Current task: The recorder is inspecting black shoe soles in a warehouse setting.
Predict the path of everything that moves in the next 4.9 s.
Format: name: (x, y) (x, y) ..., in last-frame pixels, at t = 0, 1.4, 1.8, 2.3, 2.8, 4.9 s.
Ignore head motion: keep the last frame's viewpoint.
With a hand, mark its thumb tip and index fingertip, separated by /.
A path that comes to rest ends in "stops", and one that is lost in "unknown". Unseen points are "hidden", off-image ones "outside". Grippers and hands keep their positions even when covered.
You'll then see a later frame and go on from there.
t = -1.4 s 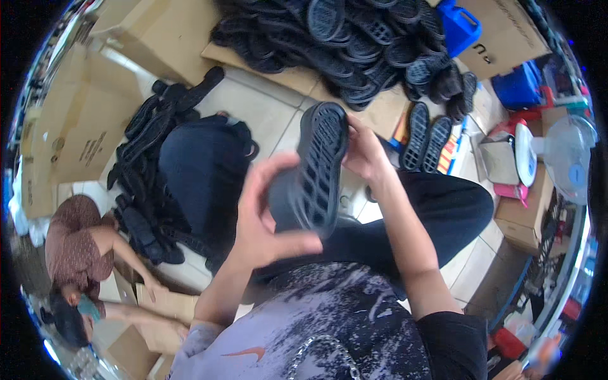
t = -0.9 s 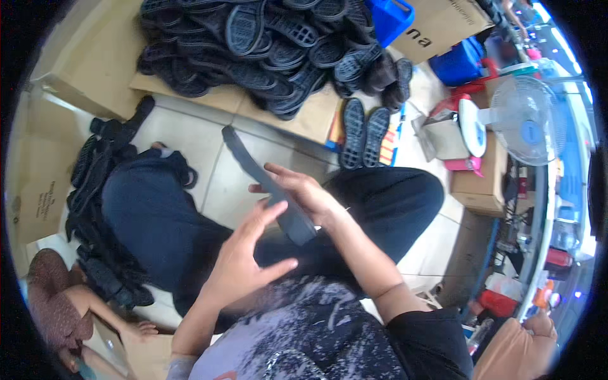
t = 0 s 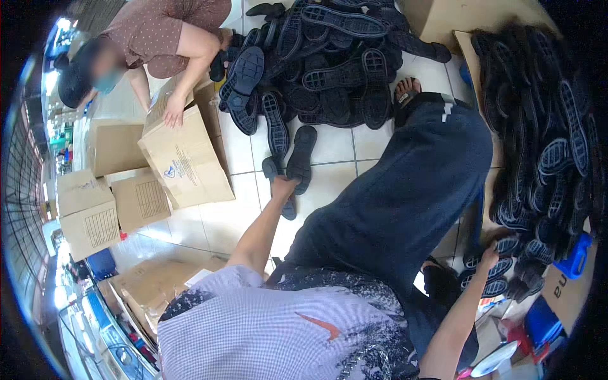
black shoe sole: (491, 251) (494, 331) hidden hidden hidden hidden
black shoe sole: (301, 159) (431, 151) hidden (473, 378) (491, 308) (495, 244)
left hand: (299, 185)/(289, 182) (384, 103)/(422, 112) (535, 255)/(510, 310) (472, 288)/(479, 259) (457, 289)/(482, 249) (309, 114)/(308, 108)
right hand: (493, 236)/(497, 245) (504, 276)/(549, 171) unknown

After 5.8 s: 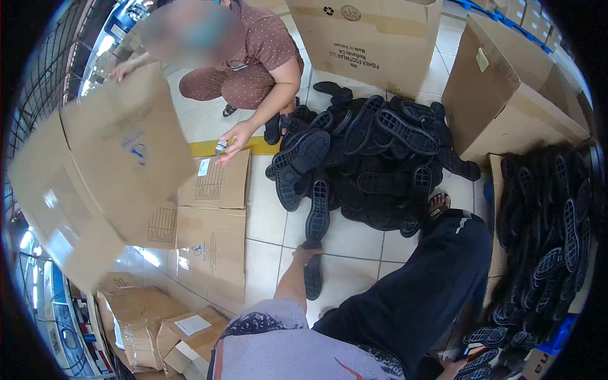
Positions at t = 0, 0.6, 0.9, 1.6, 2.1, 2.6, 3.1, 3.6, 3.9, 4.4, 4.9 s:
black shoe sole: (312, 271) (399, 235) (524, 316) (501, 350) (508, 311) (493, 339) (480, 364) stops
left hand: (322, 252)/(305, 251) (399, 236)/(390, 199) (459, 320)/(478, 319) (449, 361)/(472, 364) (482, 298)/(487, 257) (444, 365)/(475, 346) (475, 269)/(490, 260) (469, 265)/(482, 257) (469, 268)/(481, 259) (463, 260)/(468, 244) (320, 198)/(325, 187)
right hand: (464, 351)/(457, 352) (455, 314)/(450, 315) (508, 291)/(501, 276) (516, 282)/(510, 273) (509, 302)/(497, 301) (488, 325)/(478, 316) (480, 365)/(477, 369) (476, 331)/(463, 324) (464, 342)/(459, 341) (473, 346)/(456, 341) (470, 369)/(458, 365)

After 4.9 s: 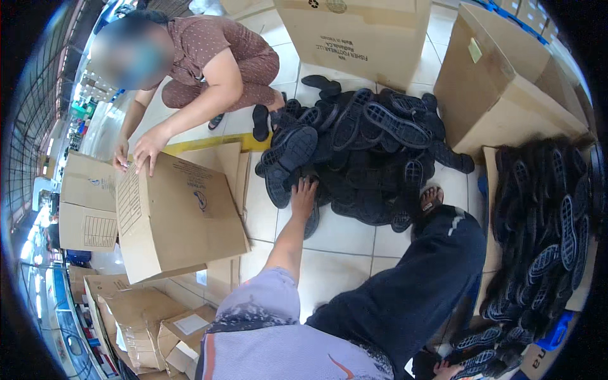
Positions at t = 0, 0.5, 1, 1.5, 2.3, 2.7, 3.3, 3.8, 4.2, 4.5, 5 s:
black shoe sole: (310, 209) (312, 210) (464, 213) (487, 331) (471, 310) (464, 341) (478, 339) (488, 328) (487, 340) stops
left hand: (311, 194)/(315, 183) (316, 193)/(317, 181) (402, 263)/(399, 209) (428, 359)/(464, 339) (472, 277)/(483, 295) (440, 366)/(457, 343) (464, 277)/(475, 263) (405, 213)/(404, 204) (385, 196)/(384, 180) (390, 198)/(394, 188) (393, 198)/(395, 187)
right hand: (466, 364)/(454, 359) (470, 346)/(462, 344) (484, 324)/(483, 317) (524, 319)/(522, 295) (486, 307)/(479, 300) (466, 341)/(468, 330) (478, 340)/(476, 342) (483, 334)/(477, 345) (479, 351)/(465, 341) (474, 351)/(469, 333) (466, 362)/(454, 347)

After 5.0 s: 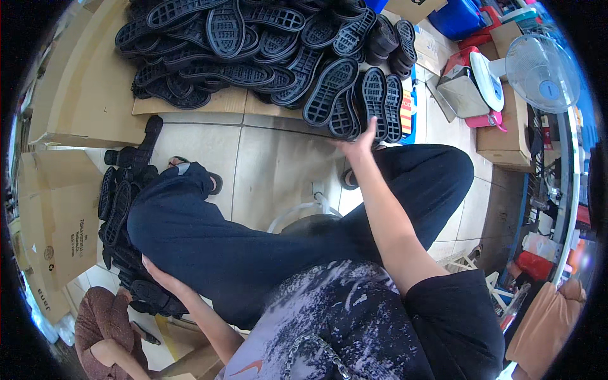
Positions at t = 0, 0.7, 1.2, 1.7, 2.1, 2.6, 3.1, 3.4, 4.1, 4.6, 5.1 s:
black shoe sole: hidden hidden (191, 233) (177, 238) (126, 253) (212, 169) (242, 195) (204, 200) (326, 124) (314, 83) (319, 82)
left hand: (143, 263)/(143, 250) (146, 256)/(147, 242) (193, 252)/(200, 252) (173, 248)/(177, 247) (146, 278)/(141, 265) (256, 251)/(211, 228) (254, 276)/(204, 220) (152, 251)/(168, 213) (228, 236)/(216, 201) (128, 265)/(120, 252) (196, 264)/(197, 260)
right hand: (369, 116)/(350, 129) (380, 119)/(392, 118) (404, 90)/(417, 95) (381, 86)/(395, 80) (317, 105)/(323, 93) (212, 60)/(182, 74) (240, 110)/(225, 124) (261, 136)/(252, 153) (337, 117)/(346, 109) (322, 83)/(345, 78) (337, 76)/(336, 83)

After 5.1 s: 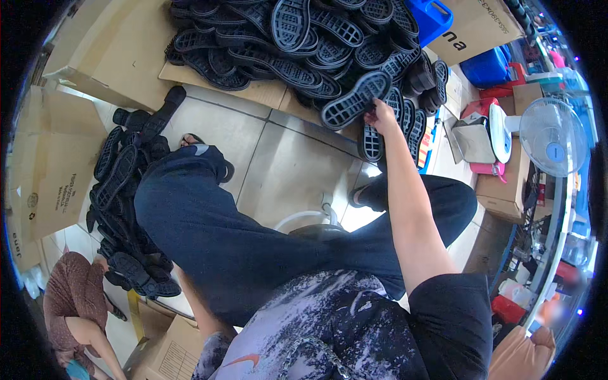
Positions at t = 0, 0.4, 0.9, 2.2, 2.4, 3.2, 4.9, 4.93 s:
black shoe sole: (355, 100) (366, 100) (363, 110) (364, 102) stops
black shoe sole: hidden hidden hidden (169, 222) (160, 225) (133, 321) (321, 183) (315, 178)
left hand: (188, 249)/(188, 245) (194, 243)/(194, 240) (198, 239)/(198, 236) (177, 235)/(181, 232) (160, 238)/(163, 235) unknown
right hand: (373, 98)/(369, 105) (383, 103)/(377, 108) (380, 105)/(379, 113) (385, 105)/(397, 91) (386, 111)/(399, 98) (296, 254)/(262, 192) (319, 144)/(309, 139) (316, 149)/(310, 140)

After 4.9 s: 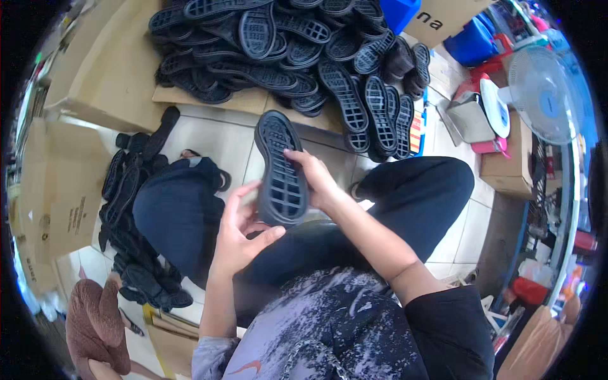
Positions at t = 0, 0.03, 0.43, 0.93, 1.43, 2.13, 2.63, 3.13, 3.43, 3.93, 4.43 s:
black shoe sole: (282, 167) (285, 167) (374, 90) (366, 82) (372, 96) stops
black shoe sole: hidden hidden hidden hidden (175, 227) (175, 227) (176, 195) (179, 240) (137, 275) (272, 178) (301, 187)
left hand: (272, 228)/(253, 184) (283, 231)/(266, 187) (185, 214)/(171, 190) (150, 236)/(155, 228) (193, 228)/(192, 233) (137, 197)/(134, 199) (179, 214)/(159, 208) (170, 217)/(165, 212) (111, 280)/(105, 273) (272, 222)/(237, 180) (303, 289)/(280, 226)
right hand: (294, 138)/(287, 136) (293, 144)/(290, 137) (387, 76)/(394, 72) (365, 101)/(388, 95) (378, 90)/(392, 90) (299, 95)/(296, 76) (350, 119)/(351, 108) (317, 129)/(315, 117) (243, 173)/(232, 153) (290, 126)/(281, 97) (312, 105)/(296, 96)

